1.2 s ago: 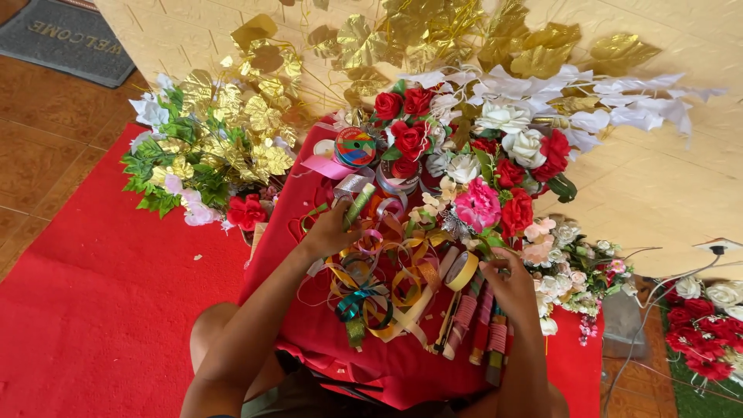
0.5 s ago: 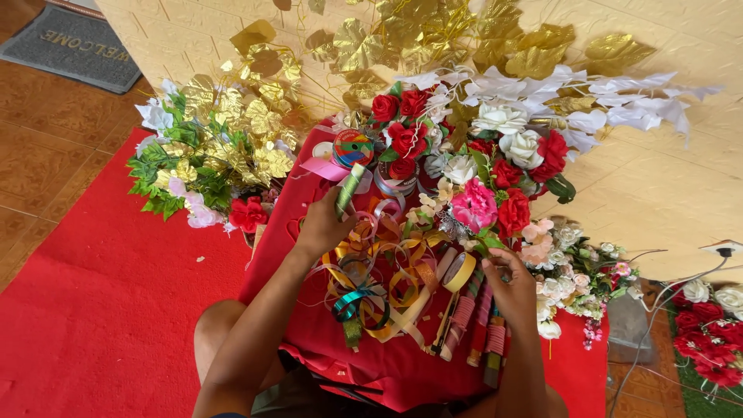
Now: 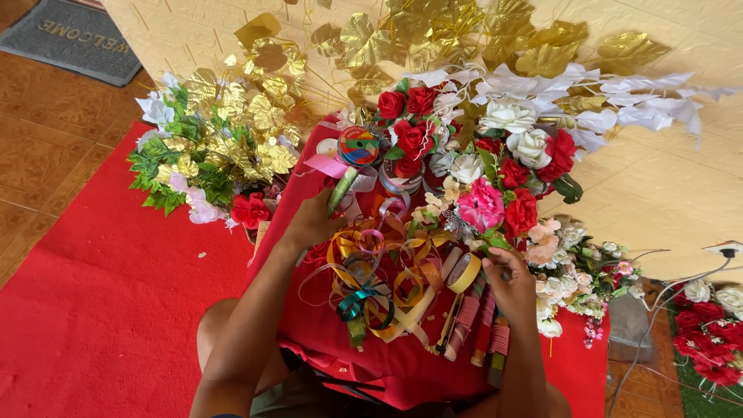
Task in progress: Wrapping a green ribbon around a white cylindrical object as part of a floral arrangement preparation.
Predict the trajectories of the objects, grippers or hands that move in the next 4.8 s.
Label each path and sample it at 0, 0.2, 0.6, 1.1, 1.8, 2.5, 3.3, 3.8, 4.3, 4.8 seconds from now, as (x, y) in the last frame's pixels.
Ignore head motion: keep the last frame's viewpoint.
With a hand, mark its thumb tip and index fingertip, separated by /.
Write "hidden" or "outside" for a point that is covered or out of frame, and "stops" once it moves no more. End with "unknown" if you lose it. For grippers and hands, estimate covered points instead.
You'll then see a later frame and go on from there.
white tube wrapped in green ribbon: (340, 193) (345, 206) (352, 206) (350, 181) (395, 222) (410, 238) (394, 221) (379, 210) (362, 198) (362, 201)
long yellow-orange ribbon: (351, 248) (351, 248) (351, 248) (351, 248) (408, 259) (430, 266) (510, 260) (549, 280) (551, 286) (558, 268)
left hand: (348, 221)/(336, 198) (350, 239)/(338, 214) (349, 235)/(344, 205) (350, 198)/(350, 177) (404, 237)/(402, 216) (429, 265)/(429, 243) (402, 254)/(409, 223) (388, 240)/(392, 211) (367, 224)/(372, 201) (375, 222)/(376, 204)
right hand: (488, 259)/(492, 249) (487, 260)/(494, 247) (485, 260)/(490, 247) (478, 261)/(500, 238) (416, 243)/(410, 244) (428, 278)/(436, 243) (629, 300)/(629, 294) outside unknown

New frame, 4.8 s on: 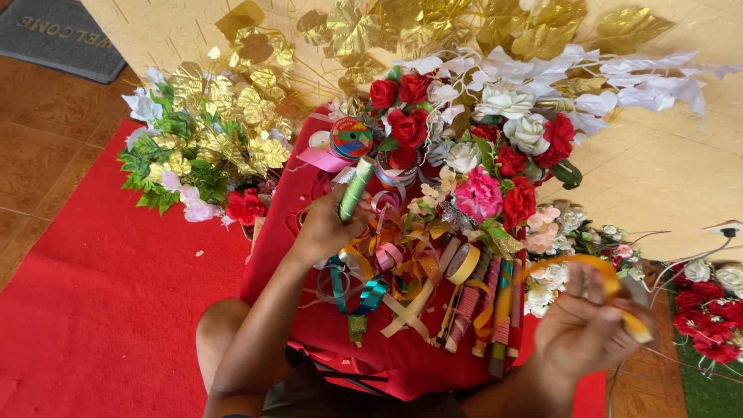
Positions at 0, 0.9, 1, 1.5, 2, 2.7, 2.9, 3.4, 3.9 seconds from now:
white tube wrapped in green ribbon: (353, 195) (348, 204) (349, 206) (311, 195) (339, 216) (396, 223) (406, 228) (410, 246) (404, 247)
long yellow-orange ribbon: (555, 261) (409, 137) (414, 150) (342, 254) (355, 241) stops
coiled copper glitter ribbon: hidden hidden hidden hidden (424, 264) (424, 252) (431, 254) (449, 249) (431, 257)
left hand: (368, 217)/(367, 198) (374, 221)/(365, 190) (371, 225)/(362, 189) (333, 215)/(328, 194) (361, 213)/(358, 198) (412, 208)/(411, 198) (422, 216)/(418, 206) (438, 251)/(429, 228) (430, 256)/(428, 229)
right hand: (616, 310)/(627, 305) (556, 140)/(544, 136) (544, 149)/(534, 146) (393, 220)/(390, 207) (421, 266)/(422, 258) (437, 257)/(441, 249) (443, 253)/(447, 245) (464, 247)/(468, 243) (445, 262)/(449, 246)

